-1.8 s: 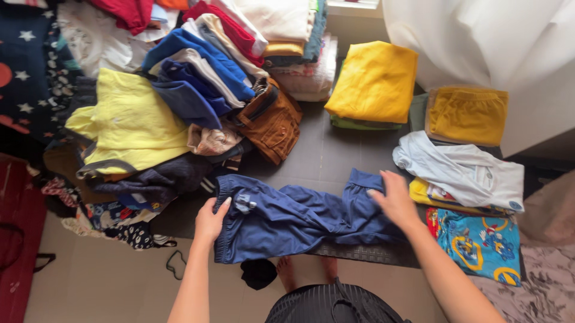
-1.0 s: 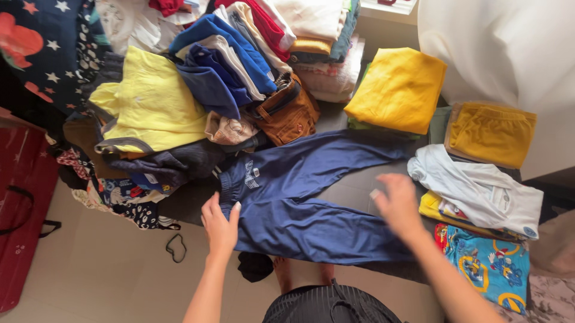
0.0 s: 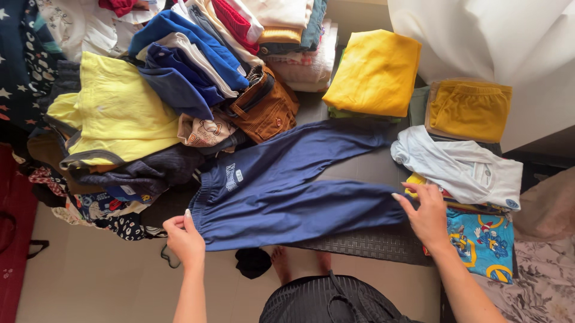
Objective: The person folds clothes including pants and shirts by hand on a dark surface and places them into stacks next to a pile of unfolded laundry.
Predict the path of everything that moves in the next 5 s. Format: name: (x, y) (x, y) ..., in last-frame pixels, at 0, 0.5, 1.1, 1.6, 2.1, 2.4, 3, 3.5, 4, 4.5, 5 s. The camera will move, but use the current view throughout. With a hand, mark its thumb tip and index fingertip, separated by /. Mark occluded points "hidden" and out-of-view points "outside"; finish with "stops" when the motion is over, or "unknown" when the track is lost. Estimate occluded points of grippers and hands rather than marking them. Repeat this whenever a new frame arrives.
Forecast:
navy blue sweatpants: (289, 188) (289, 189) (290, 189) (297, 184) (301, 196) (294, 196) (292, 197) (290, 195) (292, 195) stops
left hand: (188, 211)/(182, 219) (208, 221)/(192, 225) (199, 215)/(184, 213) (202, 219)/(197, 191) (220, 239)/(211, 208) (224, 246)/(216, 211) (234, 238)/(223, 219) (235, 234)/(222, 219) (237, 235)/(225, 218) (236, 237)/(219, 221) (231, 249)/(230, 235)
right hand: (402, 198)/(409, 186) (400, 198)/(410, 201) (410, 196)/(418, 176) (432, 179)/(425, 165) (432, 190)/(428, 170) (418, 201)/(417, 176) (362, 207)/(363, 199) (319, 210)/(321, 205) (308, 226)/(308, 228) (320, 229)/(314, 221) (386, 232)/(360, 210)

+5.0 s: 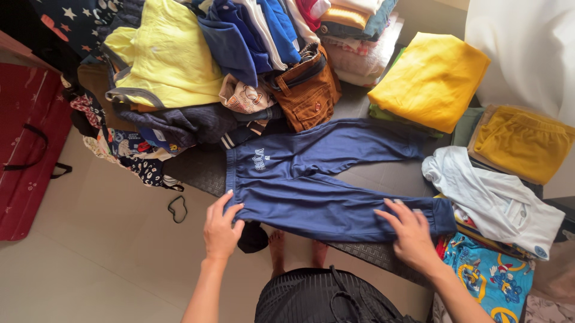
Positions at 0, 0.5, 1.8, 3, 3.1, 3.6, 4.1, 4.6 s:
navy blue sweatpants: (314, 185) (312, 180) (310, 202) (308, 188) (310, 186) (310, 185) (305, 187) (306, 188)
left hand: (240, 220)/(242, 206) (214, 207)/(215, 198) (219, 183)/(207, 178) (206, 165)/(196, 158) (211, 166)/(196, 161) (210, 165)/(200, 168) (241, 180)/(235, 172) (244, 186)/(235, 174)
right hand: (397, 241)/(377, 213) (436, 211)/(431, 198) (412, 180)/(416, 175) (419, 189)/(417, 176) (416, 193)/(415, 178) (419, 200)/(427, 181) (311, 178)/(318, 177) (312, 157)/(317, 155)

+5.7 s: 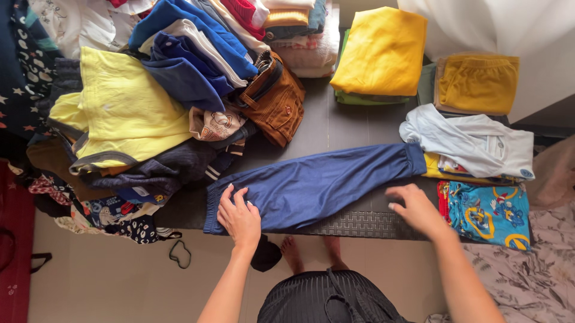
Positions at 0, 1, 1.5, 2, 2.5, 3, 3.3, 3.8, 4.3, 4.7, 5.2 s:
navy blue sweatpants: (310, 187) (308, 185) (304, 184) (307, 185) (311, 183) (303, 183) (302, 184) (303, 148) (304, 171) stops
left hand: (250, 204)/(244, 190) (277, 215)/(276, 197) (238, 209)/(238, 198) (267, 209)/(252, 181) (302, 202)/(288, 167) (218, 196)/(202, 189) (218, 198)/(196, 195) (195, 187)/(177, 177) (216, 203)/(204, 213) (211, 211)/(190, 211) (266, 211)/(232, 179)
right hand: (392, 212)/(389, 196) (336, 213)/(330, 201) (408, 171)/(407, 164) (391, 170)/(387, 160) (358, 199)/(356, 154) (381, 157)/(381, 139) (388, 162)/(388, 147) (418, 126)/(418, 117) (400, 152)/(410, 140) (393, 149)/(399, 141) (357, 139)/(360, 134)

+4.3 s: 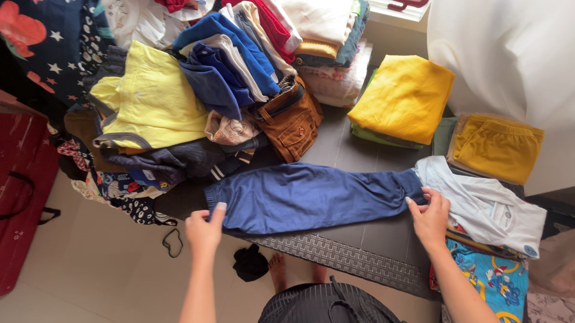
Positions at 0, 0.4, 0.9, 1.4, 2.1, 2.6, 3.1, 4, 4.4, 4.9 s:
navy blue sweatpants: (310, 197) (305, 201) (307, 201) (316, 200) (310, 201) (304, 203) (290, 205) (286, 209) stops
left hand: (219, 209)/(207, 215) (213, 216)/(194, 211) (264, 228)/(239, 190) (295, 200)/(305, 185) (297, 213)/(281, 173) (335, 209)/(329, 200) (319, 191)/(318, 194) (332, 198)/(326, 189) (362, 195)/(359, 193) (366, 196)/(356, 194)
right hand: (411, 201)/(423, 191) (403, 196)/(411, 189) (370, 177)/(374, 174) (346, 200)/(342, 193) (408, 192)/(420, 182) (401, 201)/(423, 195) (369, 210)/(372, 196) (354, 215)/(360, 209) (356, 229)/(365, 227) (358, 233)/(369, 231)

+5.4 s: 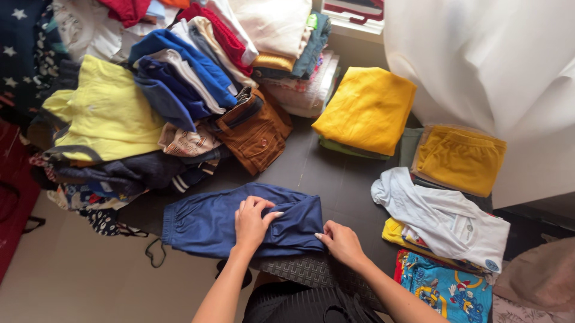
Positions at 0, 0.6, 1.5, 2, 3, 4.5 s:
navy blue sweatpants: (238, 220) (239, 221) (286, 220) (282, 221) (264, 235) (276, 229)
left hand: (279, 213)/(271, 208) (290, 235)/(288, 215) (330, 220)/(327, 210) (264, 214)/(273, 215) (255, 203)/(254, 190) (285, 225)/(275, 204)
right hand: (317, 235)/(328, 238) (305, 227)/(301, 203) (348, 211)/(353, 209) (314, 224)/(312, 215) (291, 235)/(291, 220) (289, 248)/(289, 214)

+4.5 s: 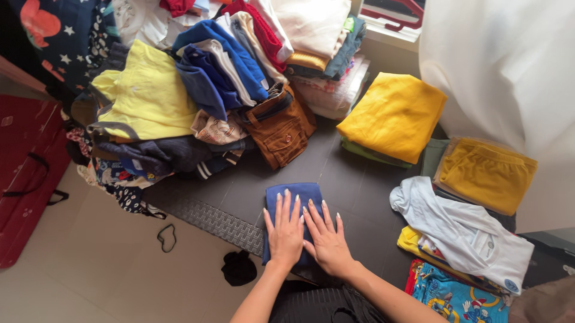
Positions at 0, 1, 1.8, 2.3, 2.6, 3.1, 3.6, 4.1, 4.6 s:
navy blue sweatpants: (295, 220) (335, 196) (396, 113) (399, 107) (401, 105) (398, 113) stops
brown cargo shorts: (280, 127) (280, 127) (280, 127) (280, 127) (280, 127) (280, 127) (280, 127) (313, 157) (336, 191)
left hand: (302, 219)/(295, 196) (315, 207)/(317, 193) (369, 128)/(371, 102) (371, 117)/(373, 89) (371, 119)/(374, 89) (368, 125)/(368, 94) (294, 150)/(276, 144) (327, 178)/(326, 175) (360, 217)/(353, 193)
right hand: (304, 241)/(307, 208) (350, 211)/(347, 198) (410, 132)/(426, 111) (414, 120)/(434, 96) (415, 124)/(434, 95) (411, 133)/(430, 115) (365, 159)/(368, 144) (345, 179)/(348, 164) (364, 186)/(359, 179)

